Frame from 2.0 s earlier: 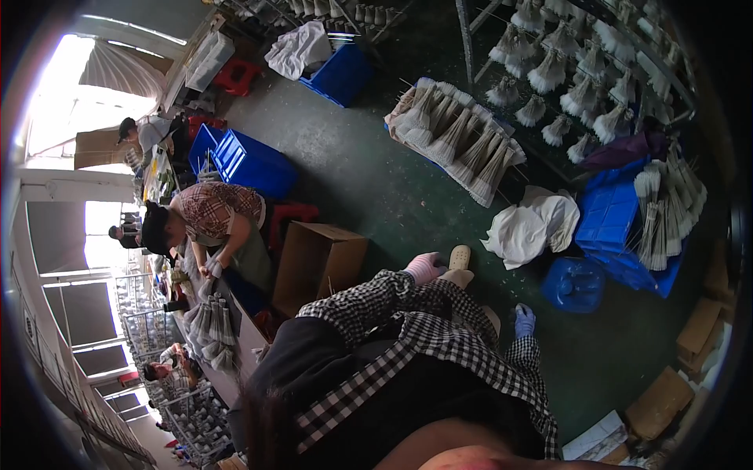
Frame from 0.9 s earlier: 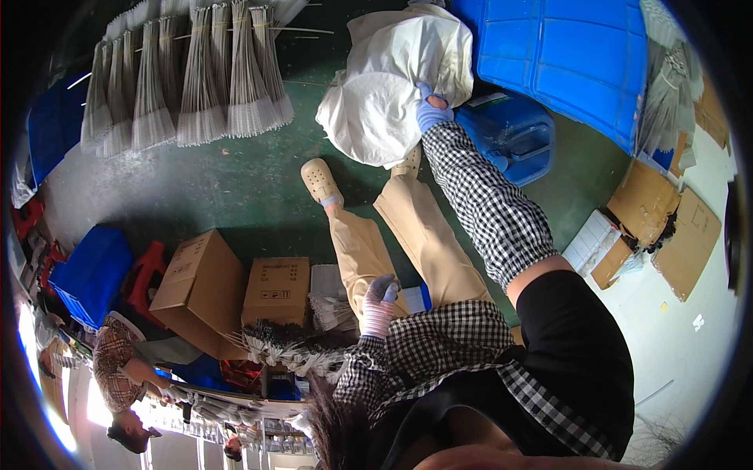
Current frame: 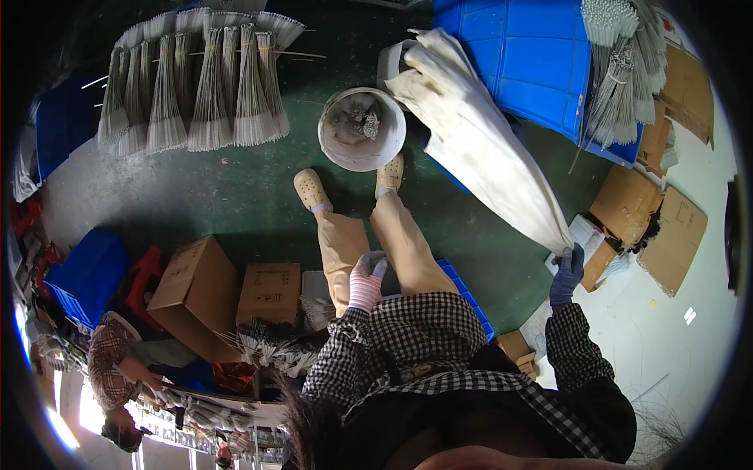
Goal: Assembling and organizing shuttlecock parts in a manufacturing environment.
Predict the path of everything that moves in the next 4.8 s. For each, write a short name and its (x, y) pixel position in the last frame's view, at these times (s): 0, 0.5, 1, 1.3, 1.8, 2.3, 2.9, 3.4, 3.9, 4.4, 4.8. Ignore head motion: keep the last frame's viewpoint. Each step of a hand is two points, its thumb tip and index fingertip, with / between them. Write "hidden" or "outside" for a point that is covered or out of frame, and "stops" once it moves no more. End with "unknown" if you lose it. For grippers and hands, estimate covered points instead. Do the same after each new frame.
white cloth: (476, 135) (288, 240) stops
empty blue plastic bin: (468, 300) (468, 300) (468, 300) (468, 300) (468, 300) (468, 300) (468, 300) (468, 300) (468, 300) (542, 178) (473, 127)
large bundle of long white wire brushes: (359, 121) (359, 121) (381, 92) (392, 84) (377, 118) (395, 165) (407, 193) (274, 186) (266, 197) (326, 184) (344, 194)
left hand: (386, 264)/(384, 253) (375, 255)/(372, 244) (416, 252)/(413, 240) (419, 259)/(416, 249) (408, 254)/(405, 243) (413, 198)/(432, 188) (432, 239)/(410, 211) (304, 226)/(317, 204) (276, 220)/(293, 203) (357, 217)/(353, 203) (374, 241)/(365, 218)
right hand: (568, 249)/(569, 243) (520, 200)/(542, 182) (366, 109)/(380, 74) (379, 97)/(374, 84) (394, 123)/(390, 116) (439, 212)/(441, 202) (431, 252)/(441, 247) (333, 239)/(329, 231) (396, 223)/(393, 194) (569, 197)/(558, 203) (463, 160)/(478, 161)

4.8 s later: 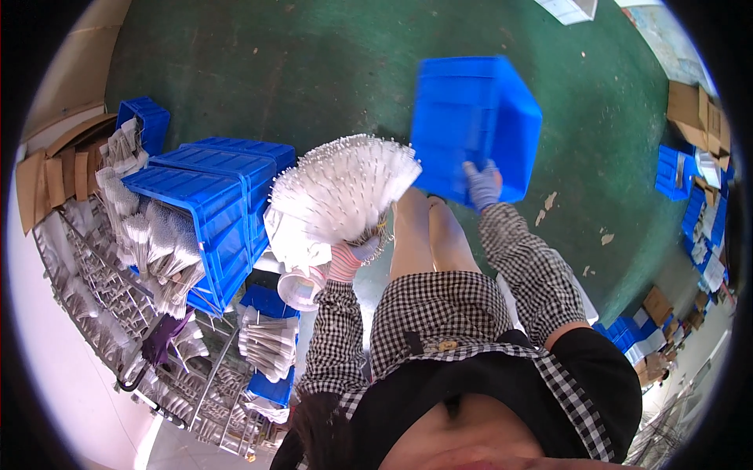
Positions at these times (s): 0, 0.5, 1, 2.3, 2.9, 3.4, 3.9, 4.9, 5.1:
empty blue plastic bin: (474, 127) (390, 80) (381, 68) stops
large bundle of long white wire brushes: (346, 194) (362, 154) (325, 109) (342, 156) (380, 221) (352, 307) (394, 376) (256, 428) (244, 388)
smaller bundle of long white wire brushes: hidden hidden hidden (437, 117) (524, 190) (560, 150) (500, 260) (470, 307) (548, 308)
left hand: (375, 241)/(367, 218) (389, 207)/(396, 194) (311, 106)/(335, 104) (386, 200)/(381, 178) (359, 270)/(333, 250) (345, 352)/(306, 321) (349, 403)/(324, 379) (328, 434)/(306, 417) (315, 406)/(302, 381)
right hand: (465, 161)/(479, 162) (385, 178)/(381, 174) (436, 197)/(433, 184) (429, 173)/(432, 133) (569, 209)/(560, 153) (584, 230)/(599, 154) (550, 308)/(578, 229) (535, 329)/(543, 268) (548, 351)/(603, 271)

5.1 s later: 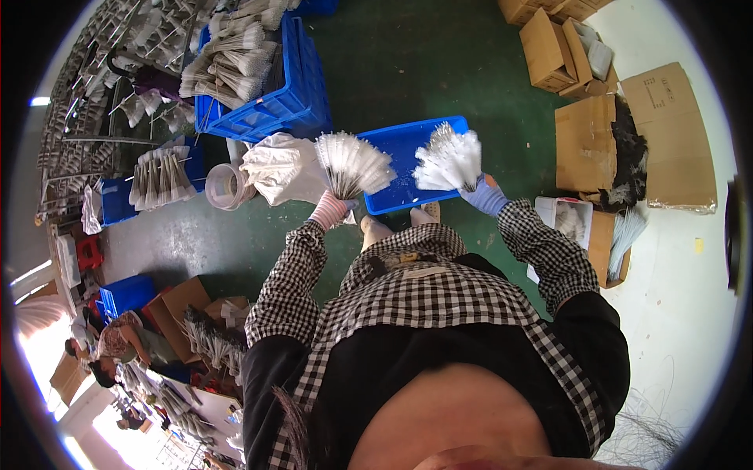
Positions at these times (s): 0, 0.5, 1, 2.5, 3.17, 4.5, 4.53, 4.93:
large bundle of long white wire brushes: (352, 166) (374, 180) (375, 198) (395, 208) (411, 214) (372, 209) (366, 213) (376, 190)
smaller bundle of long white wire brushes: (451, 161) (450, 152) (461, 159) (442, 147) (441, 170) (427, 183) (427, 184) (420, 161)
left hand: (358, 203)/(355, 197) (391, 214)/(387, 202) (382, 227)/(379, 218) (386, 236)/(377, 224) (375, 230)/(385, 208) (437, 216)/(429, 200) (437, 215)/(428, 199) (429, 207)/(415, 189)
right hand: (457, 191)/(466, 167) (462, 178)/(462, 157) (477, 170)/(471, 145) (454, 177)/(454, 155) (465, 177)/(457, 154) (433, 215)/(425, 191) (437, 217)/(428, 193) (436, 206)/(433, 159)

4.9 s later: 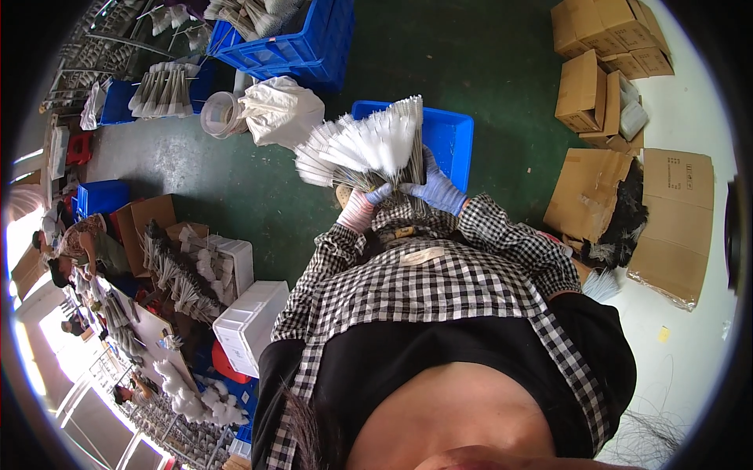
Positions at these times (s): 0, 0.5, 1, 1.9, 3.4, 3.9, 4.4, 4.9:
large bundle of long white wire brushes: (347, 153) (348, 155) (356, 172) (361, 161) (409, 193) (418, 184) (401, 196) (329, 193)
smaller bundle of long white wire brushes: (402, 139) (438, 127) (450, 145) (435, 149) (452, 170) (457, 167) (435, 159) (438, 125)
left hand: (392, 186)/(388, 165) (370, 191)/(359, 168) (369, 206)/(366, 189) (370, 189)/(365, 175) (370, 190)/(381, 170) (371, 167)/(384, 151) (356, 183)/(368, 164) (352, 218)/(336, 202)
right hand: (402, 189)/(416, 141) (449, 166)/(452, 135) (478, 165)/(467, 140) (459, 160)/(446, 137) (481, 162)/(460, 153) (477, 164)/(462, 155) (474, 154)/(464, 141) (462, 151)/(461, 149)

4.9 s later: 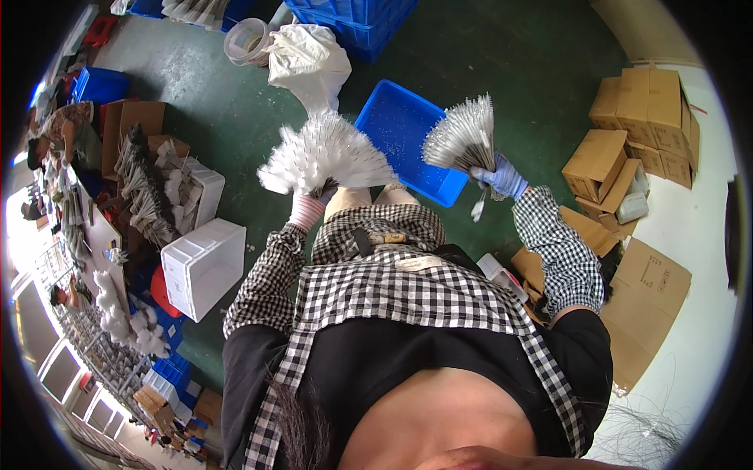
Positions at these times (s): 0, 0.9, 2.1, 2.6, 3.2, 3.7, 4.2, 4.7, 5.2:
large bundle of long white wire brushes: (322, 159) (281, 160) (244, 73) outside outside stops
smaller bundle of long white wire brushes: (464, 139) (354, 158) (301, 30) outside outside stops
bundle of short white wire brushes: hidden hidden hidden hidden (305, 31) (305, 31) (306, 30) (311, 35) (295, 15)
left hand: (336, 192)/(326, 171) (279, 196)/(275, 173) (255, 106)/(255, 93) outside (302, 8)/(309, 1) (195, 116)/(198, 115) (197, 136)/(200, 137) (202, 132)/(205, 133) (199, 99)/(202, 98)
right hand: (471, 170)/(470, 168) (385, 165)/(395, 158) (319, 59)/(333, 58) outside outside (265, 35)/(268, 25) (292, 29)/(299, 15) (296, 36)/(302, 30) (279, 21)/(285, 11)

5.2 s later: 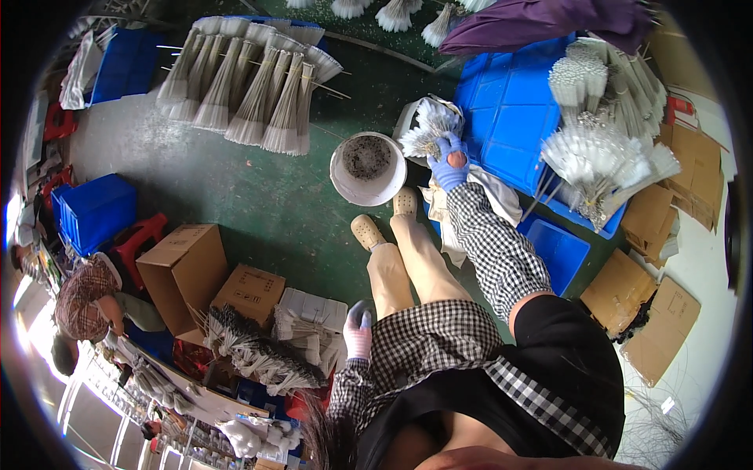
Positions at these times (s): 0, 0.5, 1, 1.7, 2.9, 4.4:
bundle of short white wire brushes: (431, 129) (404, 219) (505, 312) (558, 311) (556, 328) (564, 322)
bundle of short white wire brushes: hidden hidden (548, 342) (591, 320) (587, 338) (591, 330)
left hand: (370, 313)/(365, 304) (429, 274)/(446, 255) (519, 371)/(524, 354) (555, 340)/(554, 328) (553, 356)/(554, 343) (565, 353)/(563, 343)
right hand: (431, 160)/(438, 142) (441, 291)/(457, 274) (521, 365)/(529, 336) (592, 334)/(599, 321) (601, 338)/(604, 330) (596, 337)/(598, 323)

